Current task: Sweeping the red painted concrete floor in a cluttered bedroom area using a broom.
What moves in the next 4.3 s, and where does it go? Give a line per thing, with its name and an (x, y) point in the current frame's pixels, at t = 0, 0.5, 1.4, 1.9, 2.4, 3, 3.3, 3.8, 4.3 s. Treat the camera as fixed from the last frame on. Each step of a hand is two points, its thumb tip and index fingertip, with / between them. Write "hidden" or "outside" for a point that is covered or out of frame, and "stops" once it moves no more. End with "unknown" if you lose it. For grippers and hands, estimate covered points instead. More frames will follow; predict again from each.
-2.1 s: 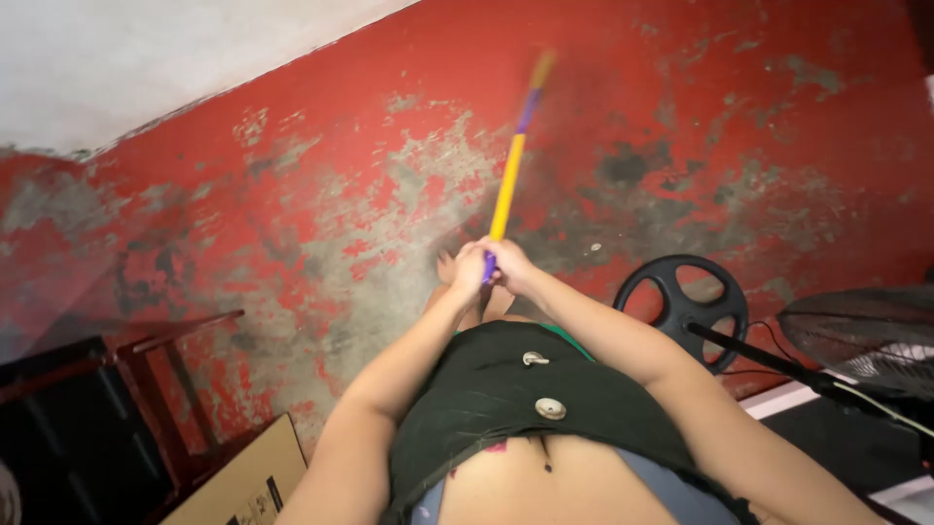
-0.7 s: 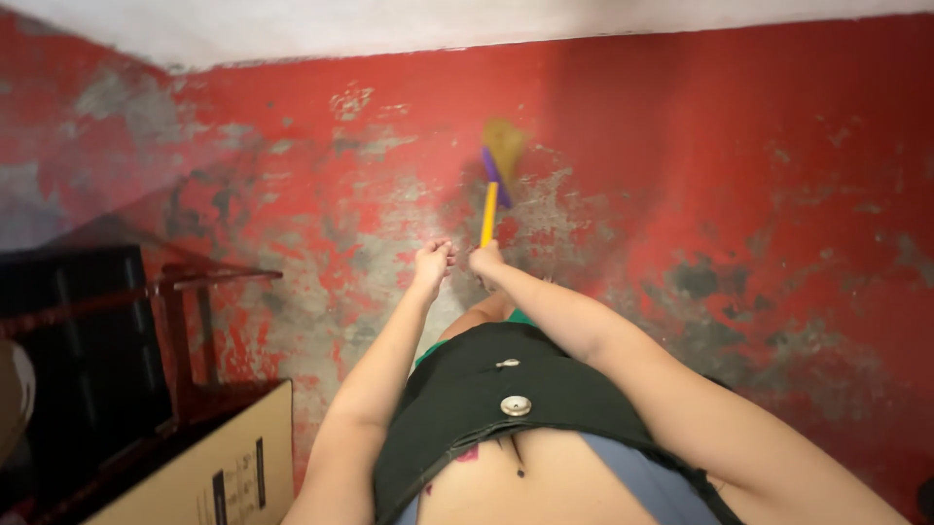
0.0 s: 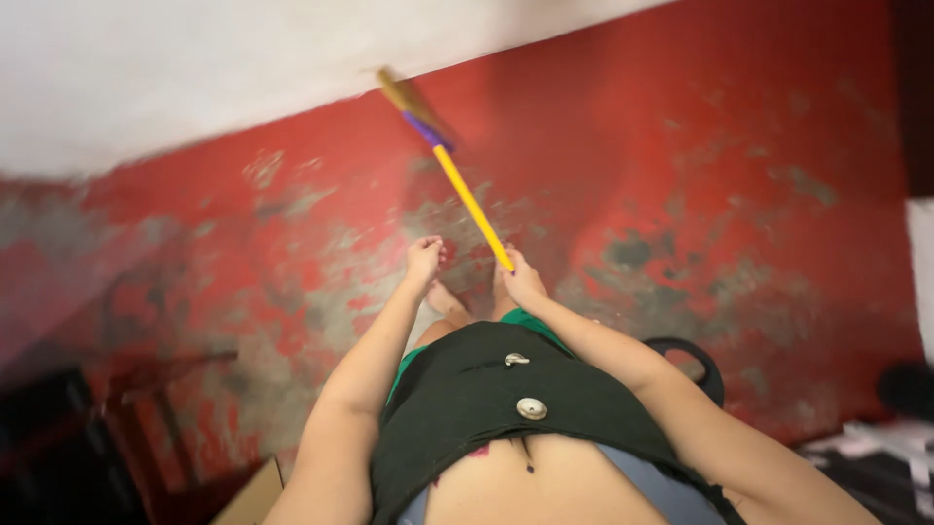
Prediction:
broom with yellow handle and purple head: (451, 171) (659, 215) (517, 109) (351, 160) (308, 174) (434, 111) (366, 129) (143, 215) (197, 266)
left hand: (439, 242)/(442, 241) (544, 202)/(545, 202) (428, 197)/(431, 197) (367, 229)/(370, 227) (366, 230)/(369, 229) (359, 175)/(363, 173) (303, 204)/(307, 201) (240, 264)/(244, 260) (243, 271)/(245, 267)
right hand: (499, 270)/(505, 252) (631, 255)/(629, 260) (513, 167)/(514, 166) (374, 201)/(376, 206) (388, 182)/(390, 186) (461, 131)/(461, 134) (376, 139)/(378, 138) (188, 198)/(188, 197) (243, 195)/(248, 195)

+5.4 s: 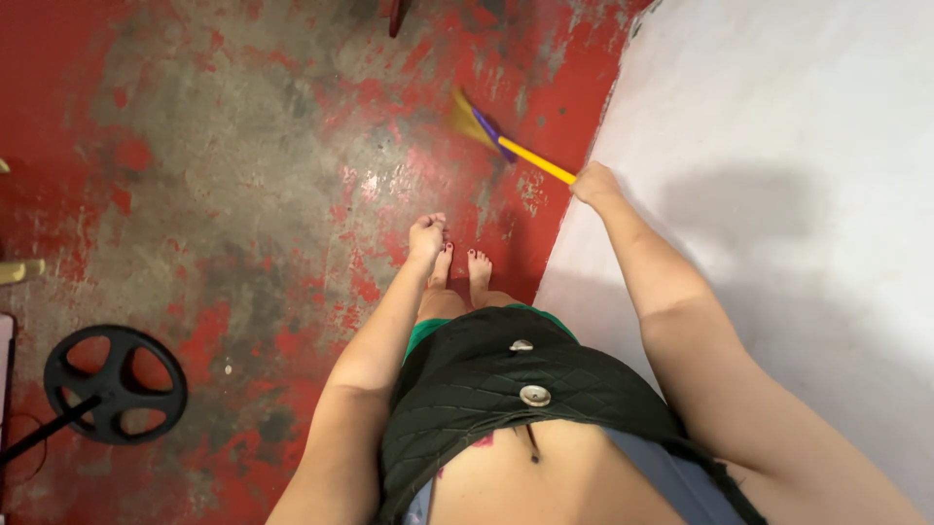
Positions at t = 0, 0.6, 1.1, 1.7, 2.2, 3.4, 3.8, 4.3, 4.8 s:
broom with yellow handle and purple head: (517, 149) (431, 277) (500, 210) (429, 204) (311, 237) (306, 76) (224, 122) (340, 87) (409, 62)
left hand: (441, 216)/(445, 216) (430, 236)/(432, 234) (440, 252)/(442, 249) (429, 253)/(431, 248) (354, 251)/(359, 249) (311, 158)/(315, 156) (274, 178)/(279, 175) (299, 143)/(304, 143) (311, 110)/(317, 109)
right hand: (572, 187)/(578, 183) (487, 272)/(492, 280) (576, 209)/(582, 206) (498, 229)/(504, 223) (377, 247)/(383, 248) (362, 154)/(368, 157) (283, 147)/(289, 150) (398, 125)/(404, 128) (421, 121)/(423, 130)

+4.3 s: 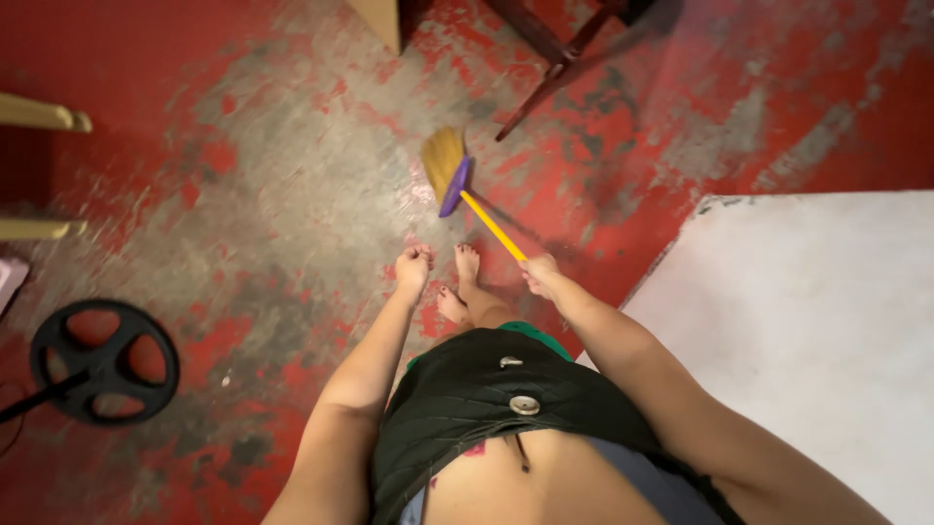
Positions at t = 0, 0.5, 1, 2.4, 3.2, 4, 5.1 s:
broom with yellow handle and purple head: (479, 210) (553, 219) (359, 191) (438, 89) (198, 125) outside (371, 52)
left hand: (426, 248)/(431, 249) (453, 229)/(457, 228) (377, 239)/(383, 238) (334, 156)/(338, 152) (220, 137)/(227, 138) (164, 19)/(172, 17) outside
right hand: (518, 260)/(523, 266) (544, 269)/(544, 279) (415, 241)/(422, 249) (443, 161)/(447, 166) (267, 118)/(271, 88) outside (366, 73)/(373, 78)

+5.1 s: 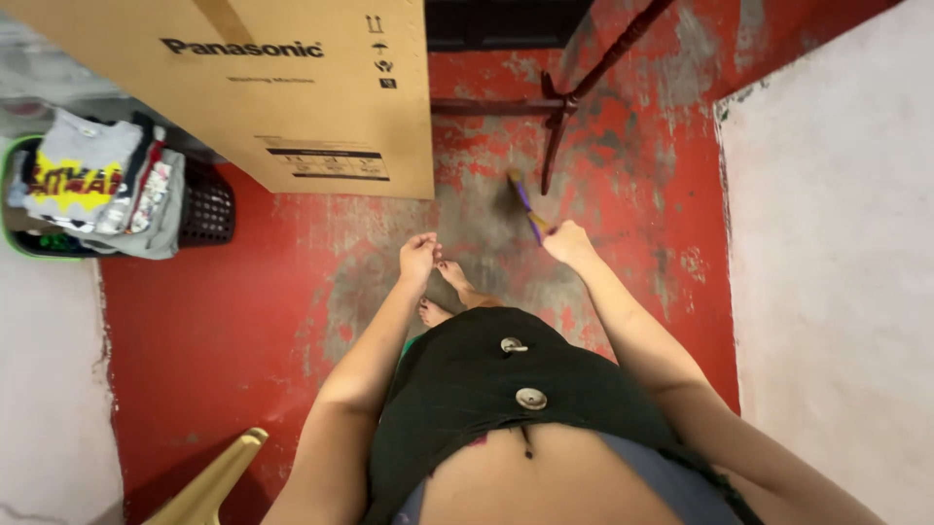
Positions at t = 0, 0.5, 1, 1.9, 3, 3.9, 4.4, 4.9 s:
broom with yellow handle and purple head: (537, 223) (436, 192) (281, 127) outside (8, 177) outside outside outside
flattened Panasonic cardboard box: (277, 80) (277, 80) (277, 80) (200, 2) (181, 166) outside outside outside
left hand: (433, 239)/(436, 234) (315, 174)/(315, 164) (134, 26)/(129, 4) outside outside outside outside outside
right hand: (549, 239)/(549, 238) (417, 128)/(432, 125) outside outside outside outside outside outside

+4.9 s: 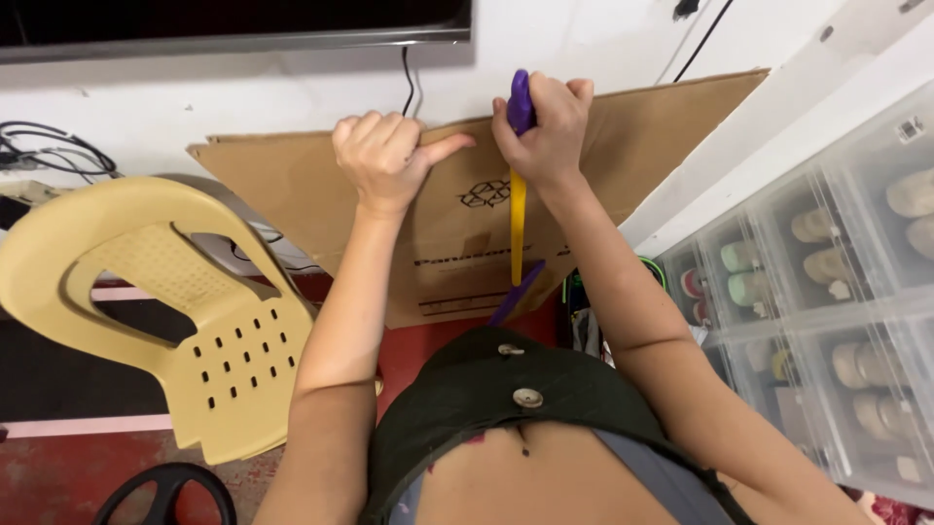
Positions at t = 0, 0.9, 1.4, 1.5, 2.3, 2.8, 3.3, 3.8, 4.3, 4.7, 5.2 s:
broom with yellow handle and purple head: (518, 233) (502, 186) (501, 223) (499, 232) (489, 298) (550, 388) (620, 493) (596, 504) (629, 452) outside outside
flattened Panasonic cardboard box: (470, 226) (454, 176) (460, 185) (464, 186) (469, 218) (453, 206) stops
left hand: (474, 140)/(409, 154) (410, 88)/(407, 65) (431, 132)/(439, 110) (445, 154)/(453, 135) (486, 281)/(495, 266) (524, 363)/(532, 351) (582, 469)/(589, 461) (581, 452)/(588, 449) (601, 448)/(607, 444) (617, 497)/(623, 496) outside
right hand: (497, 102)/(527, 119) (487, 106)/(505, 101) (494, 154)/(510, 154) (493, 166)/(507, 166) (505, 243)/(519, 252) (558, 351)/(569, 353) (591, 497)/(597, 502) outside (587, 494)/(584, 496) outside outside

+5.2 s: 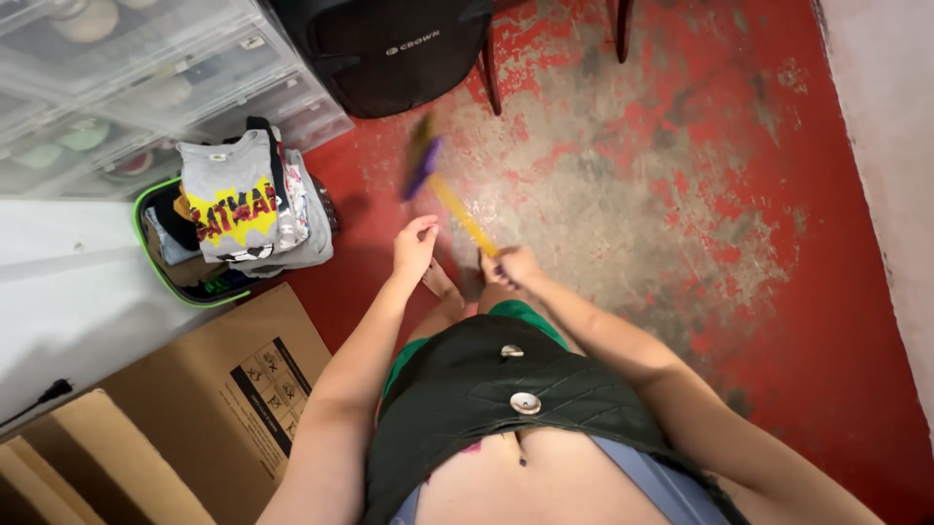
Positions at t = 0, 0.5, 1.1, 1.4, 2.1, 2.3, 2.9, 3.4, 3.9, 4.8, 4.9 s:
broom with yellow handle and purple head: (450, 201) (442, 212) (641, 143) (612, 133) (625, 127) (675, 101) (595, 52) (630, 27) (638, 16) (689, 25) (662, 33)
left hand: (435, 227)/(434, 217) (439, 233)/(437, 223) (577, 178)/(575, 170) (563, 174)/(561, 167) (574, 121)/(572, 115) (588, 108)/(585, 102) (582, 78)/(579, 72) (622, 38)/(617, 33) (639, 37)/(634, 33) (648, 53)/(645, 47) (652, 52)/(649, 46)
right hand: (496, 256)/(490, 261) (490, 247)/(495, 253) (678, 184)/(679, 191) (640, 204)/(636, 208) (679, 169)/(677, 170) (711, 146)/(714, 148) (645, 104)/(638, 103) (682, 59)/(684, 65) (663, 86)/(663, 93) (686, 89)/(689, 97) (679, 100)/(677, 106)

